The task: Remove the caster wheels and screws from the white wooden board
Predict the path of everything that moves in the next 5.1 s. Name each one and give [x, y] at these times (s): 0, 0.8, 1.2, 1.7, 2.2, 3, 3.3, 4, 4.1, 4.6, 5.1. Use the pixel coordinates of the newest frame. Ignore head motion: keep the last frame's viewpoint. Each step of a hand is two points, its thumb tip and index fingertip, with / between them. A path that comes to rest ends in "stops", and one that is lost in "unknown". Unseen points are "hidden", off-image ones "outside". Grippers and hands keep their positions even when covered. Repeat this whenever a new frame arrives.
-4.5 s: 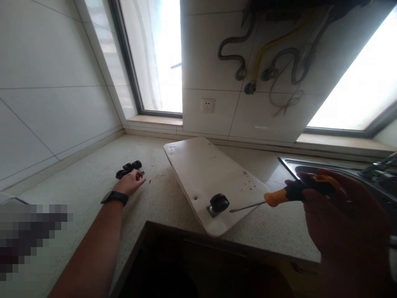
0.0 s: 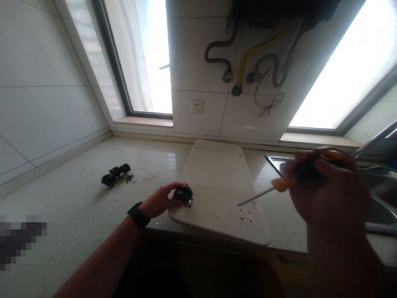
yellow and black screwdriver: [289, 180] [203, 174] [202, 174] [200, 172] [195, 172] [193, 172] [193, 170] [192, 169] [195, 169] stops
left hand: [184, 205]/[187, 186] [184, 205]/[187, 187] [184, 207]/[186, 189] [184, 207]/[185, 189] [186, 206]/[188, 186] [197, 185]/[196, 187] [199, 184]/[191, 187] [200, 184]/[199, 184] [201, 184]/[199, 184] [206, 185]/[191, 182] [197, 172]/[197, 169]
right hand: [313, 160]/[315, 157] [204, 161]/[210, 154] [203, 159]/[208, 152] [199, 159]/[203, 152] [180, 167]/[199, 159] [184, 166]/[186, 148] [188, 163]/[181, 145] [185, 163]/[182, 146] [185, 160]/[186, 144] [190, 164]/[190, 139] [194, 159]/[186, 145]

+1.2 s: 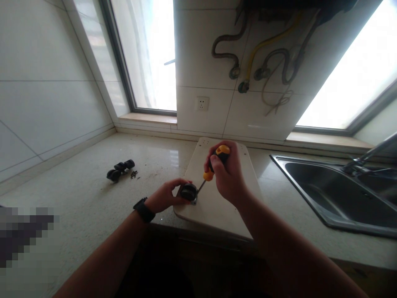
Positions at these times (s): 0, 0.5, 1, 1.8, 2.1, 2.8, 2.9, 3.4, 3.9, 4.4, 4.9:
yellow and black screwdriver: [210, 171] [209, 170] [204, 170] [201, 170] [201, 168] stops
black caster wheel: [188, 192] [188, 192] [189, 194] [194, 198] stops
left hand: [189, 204]/[191, 186] [190, 204]/[191, 186] [192, 203]/[194, 183] [203, 183]/[202, 184] [206, 182]/[197, 184] [206, 182]/[205, 182] [207, 182]/[205, 182] [212, 183]/[197, 180] [205, 170]/[204, 167] [212, 173]/[213, 166] [216, 175]/[208, 162]
right hand: [211, 157]/[217, 149] [208, 157]/[212, 149] [189, 164]/[208, 156] [192, 164]/[194, 145] [196, 160]/[189, 142] [194, 160]/[190, 143] [193, 157]/[194, 141] [198, 161]/[199, 136] [203, 156]/[194, 142] [207, 157]/[199, 137] [198, 163]/[199, 145]

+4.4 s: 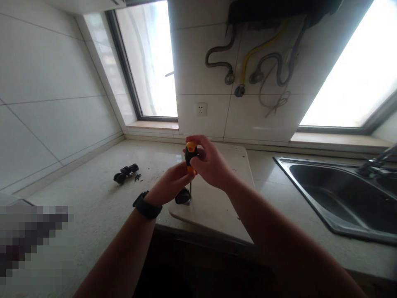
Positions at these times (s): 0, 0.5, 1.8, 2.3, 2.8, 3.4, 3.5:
yellow and black screwdriver: [191, 167] [189, 168] [186, 169] [189, 167] [193, 166] [247, 151] [254, 162]
small metal screw: hidden hidden hidden hidden hidden [194, 184] [196, 192]
left hand: [198, 174]/[201, 168] [203, 176]/[197, 165] [201, 184]/[186, 187] [194, 185]/[195, 186] [198, 184]/[193, 185] [189, 183]/[194, 182] [193, 192]/[196, 192]
right hand: [192, 159]/[185, 142] [183, 165]/[185, 149] [180, 166]/[185, 151] [188, 162]/[184, 141] [188, 162]/[188, 145] [254, 136]/[269, 126] [262, 143]/[276, 136]

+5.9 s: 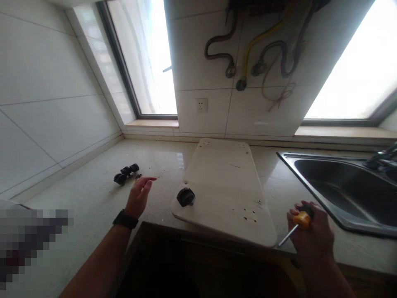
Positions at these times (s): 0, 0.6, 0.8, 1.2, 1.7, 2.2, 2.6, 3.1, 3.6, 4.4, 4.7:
yellow and black screwdriver: [301, 221] [290, 226] [289, 225] [287, 224] [284, 224] [284, 224] [284, 225] [282, 225] [282, 233] [276, 240] [247, 254]
white wooden board: [223, 184] [223, 184] [223, 184] [223, 184] [223, 184] [223, 184] [223, 184] [224, 183] [223, 186] [224, 189] [215, 190]
black caster wheel: [185, 197] [162, 184] [127, 185] [113, 188] [116, 181] [117, 183] [124, 178] stops
small dark screw: [259, 203] [259, 203] [259, 203] [259, 203] [259, 203] [259, 203] [259, 203] [259, 203] [259, 203] [259, 204] [236, 207]
left hand: [150, 181]/[155, 180] [167, 189]/[165, 183] [135, 187]/[127, 183] [122, 188]/[113, 190] [128, 182]/[114, 186] [123, 186]/[113, 181] [121, 183]/[109, 177] [162, 200]/[169, 200] [172, 207]/[176, 219] [181, 212]/[186, 225] [163, 189]/[173, 202]
right hand: [307, 204]/[306, 206] [292, 207]/[289, 207] [292, 207]/[288, 206] [289, 206]/[286, 205] [285, 205]/[284, 205] [284, 206]/[284, 204] [284, 205]/[284, 204] [284, 206]/[281, 201] [279, 207]/[274, 201] [268, 212]/[267, 208] [240, 223]/[244, 221]

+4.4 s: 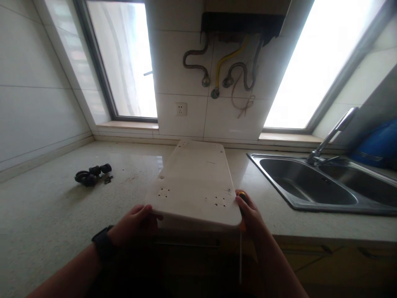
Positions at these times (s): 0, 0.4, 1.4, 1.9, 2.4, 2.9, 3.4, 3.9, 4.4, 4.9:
yellow and black screwdriver: [242, 220] [217, 235] [258, 207] [247, 196] [225, 181] [187, 156] [180, 159] stops
white wooden board: [197, 178] [189, 180] [184, 175] [186, 175] [210, 173] [217, 173] stops
small dark screw: [229, 191] [210, 197] [171, 199] [169, 198] [178, 189] stops
left hand: [154, 204]/[160, 220] [136, 184]/[147, 199] [140, 194]/[141, 187] [137, 184]/[143, 186] [155, 163]/[156, 170] [176, 175]/[183, 176] [179, 179]/[185, 178] [179, 180]/[179, 181] [181, 184]/[183, 177] [182, 181]/[179, 182]
right hand: [235, 196]/[235, 195] [211, 207]/[215, 207] [255, 182]/[255, 184] [246, 173]/[241, 176] unknown

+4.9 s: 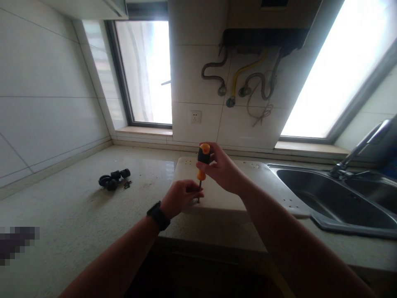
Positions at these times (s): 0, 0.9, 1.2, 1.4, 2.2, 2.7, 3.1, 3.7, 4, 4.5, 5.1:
yellow and black screwdriver: [202, 171] [201, 170] [202, 171] [202, 171] [203, 172] [200, 172] [202, 171] [210, 166] [233, 164] [245, 187] [242, 194]
left hand: [205, 194]/[201, 194] [205, 193]/[204, 194] [205, 194]/[200, 195] [206, 195]/[199, 196] [204, 196]/[202, 196] [206, 198]/[198, 195] [203, 197]/[204, 197] [204, 198]/[203, 194] [199, 202]/[202, 200] stops
right hand: [197, 164]/[200, 148] [204, 167]/[199, 150] [198, 168]/[200, 152] [199, 169]/[200, 151] [202, 170]/[200, 146] [198, 170]/[200, 151] [205, 169]/[201, 147] [205, 161]/[207, 145] [232, 154]/[237, 142] [249, 172]/[253, 167] [243, 177]/[247, 175]

